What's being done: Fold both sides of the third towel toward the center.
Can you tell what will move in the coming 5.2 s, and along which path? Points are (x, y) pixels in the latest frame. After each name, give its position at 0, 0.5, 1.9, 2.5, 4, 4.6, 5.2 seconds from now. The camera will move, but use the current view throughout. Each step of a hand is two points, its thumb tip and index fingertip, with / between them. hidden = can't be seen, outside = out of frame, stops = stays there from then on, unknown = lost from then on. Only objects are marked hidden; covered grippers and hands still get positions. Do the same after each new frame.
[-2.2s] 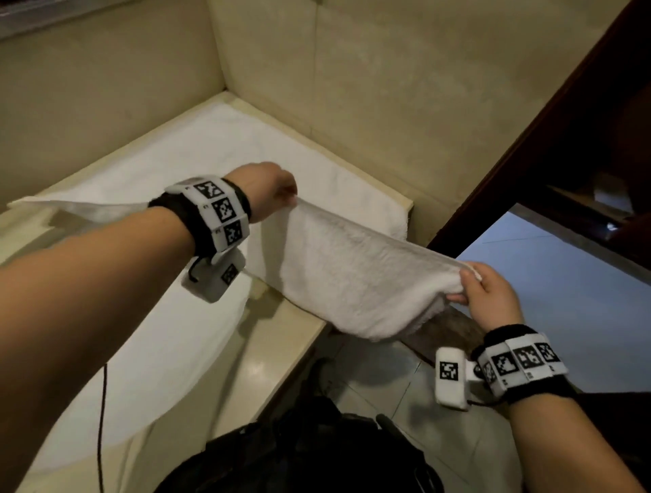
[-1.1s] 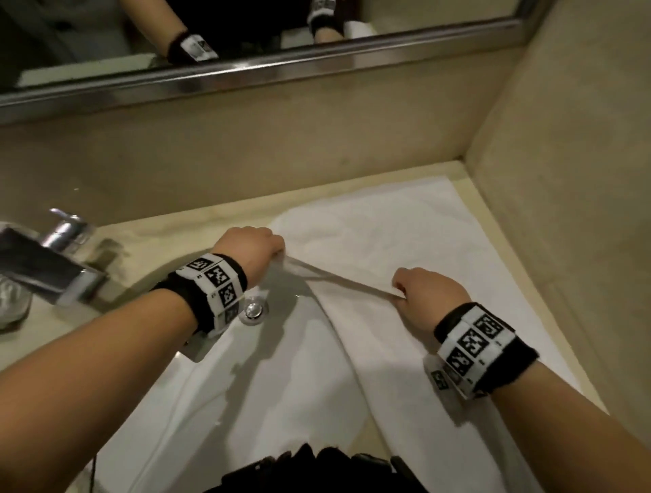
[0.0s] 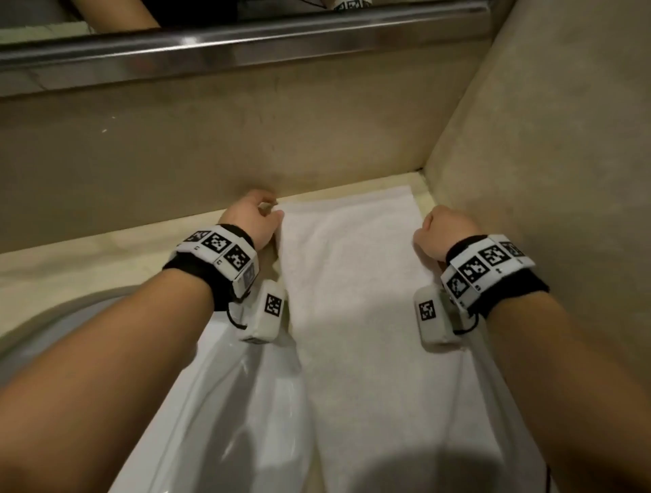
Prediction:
white terry towel: (371, 335) (370, 329) (394, 369) (371, 375) (390, 465) outside outside
left hand: (282, 208)/(275, 201) (281, 203)/(271, 202) (315, 280)/(300, 288) (300, 287)/(288, 293) (324, 490)/(324, 478) outside outside
right hand: (418, 228)/(429, 229) (411, 203)/(424, 203) (461, 295)/(471, 292) (437, 343)/(442, 344) outside/(474, 490) outside outside

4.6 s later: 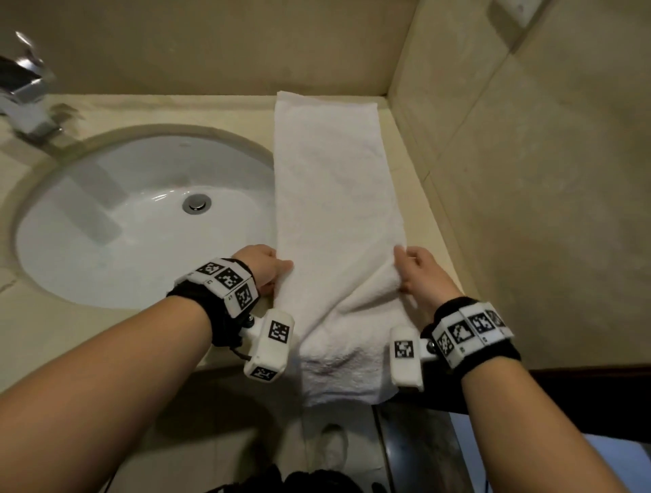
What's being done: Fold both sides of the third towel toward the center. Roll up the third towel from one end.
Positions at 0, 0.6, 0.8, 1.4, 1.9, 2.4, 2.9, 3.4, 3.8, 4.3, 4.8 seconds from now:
white terry towel: (339, 239) (349, 248) (348, 247) (348, 256) (351, 268) (352, 273) (357, 267) (340, 214) (341, 212) (343, 210) (339, 158)
left hand: (294, 265)/(288, 267) (293, 267)/(285, 267) (295, 258)/(284, 267) (288, 394)/(280, 366) (314, 413)/(305, 376) (312, 432)/(302, 390) (279, 336)/(278, 341) (296, 155)/(287, 139) (295, 157)/(293, 152) (281, 119)/(279, 117) (283, 61)/(277, 62)
right hand: (391, 248)/(392, 253) (424, 278)/(423, 290) (430, 283)/(429, 291) (421, 340)/(423, 340) (428, 333)/(433, 335) (432, 336)/(436, 331) (417, 288)/(420, 274) (360, 151)/(360, 136) (357, 159)/(359, 154) (376, 136)/(379, 134) (375, 67)/(379, 65)

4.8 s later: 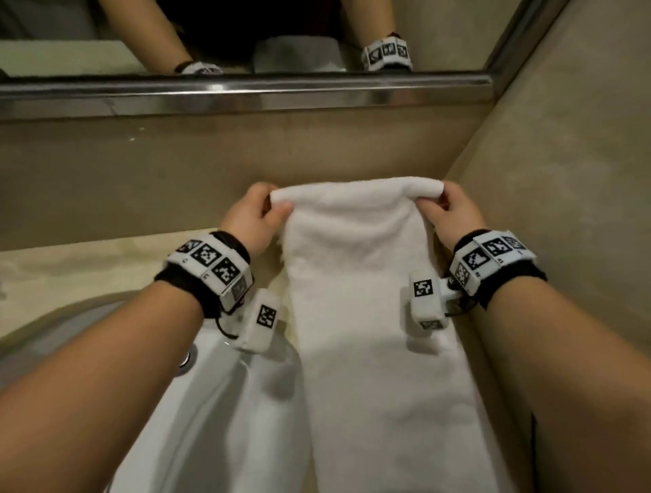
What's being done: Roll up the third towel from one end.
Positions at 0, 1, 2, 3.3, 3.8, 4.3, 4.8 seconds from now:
white terry towel: (371, 325) (370, 331) outside outside (389, 444) (384, 429) (379, 414)
left hand: (290, 201)/(280, 193) (282, 219)/(273, 215) outside outside outside outside outside
right hand: (418, 195)/(422, 185) (411, 209)/(419, 207) outside outside outside outside outside

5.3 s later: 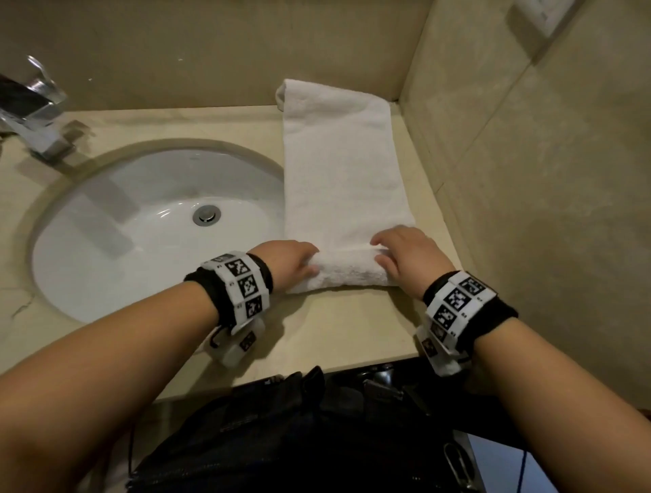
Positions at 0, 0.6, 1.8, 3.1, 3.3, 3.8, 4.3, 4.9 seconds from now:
white terry towel: (343, 193) (341, 199) (339, 203) (338, 231) (337, 229) (338, 225) (353, 251) (343, 261)
left hand: (319, 266)/(315, 251) (320, 279)/(322, 259) (334, 265)/(323, 250) (324, 279)/(329, 229) (327, 261)/(328, 229) (326, 247)/(324, 225) (341, 272)/(347, 244) (341, 269)/(336, 244)
right hand: (375, 257)/(373, 242) (358, 259)/(362, 252) (358, 277)/(362, 247) (350, 245)/(355, 242) (367, 276)/(370, 235) (364, 248)/(371, 213) (366, 255)/(378, 223) (378, 283)/(374, 226)

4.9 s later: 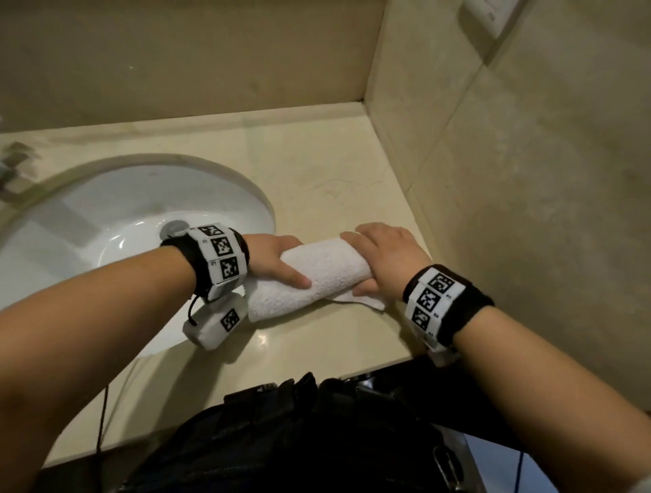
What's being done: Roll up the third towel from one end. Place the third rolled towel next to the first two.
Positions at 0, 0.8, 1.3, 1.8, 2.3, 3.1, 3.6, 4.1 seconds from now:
white terry towel: (315, 273) (315, 245) (313, 253) (145, 269) outside outside outside outside
left hand: (313, 283)/(308, 255) (281, 276)/(290, 214) (274, 271)/(279, 225) (90, 306)/(86, 242) outside outside outside outside
right hand: (352, 293)/(345, 234) (355, 261)/(346, 228) (353, 268)/(352, 236) (207, 280)/(195, 230) outside outside outside outside

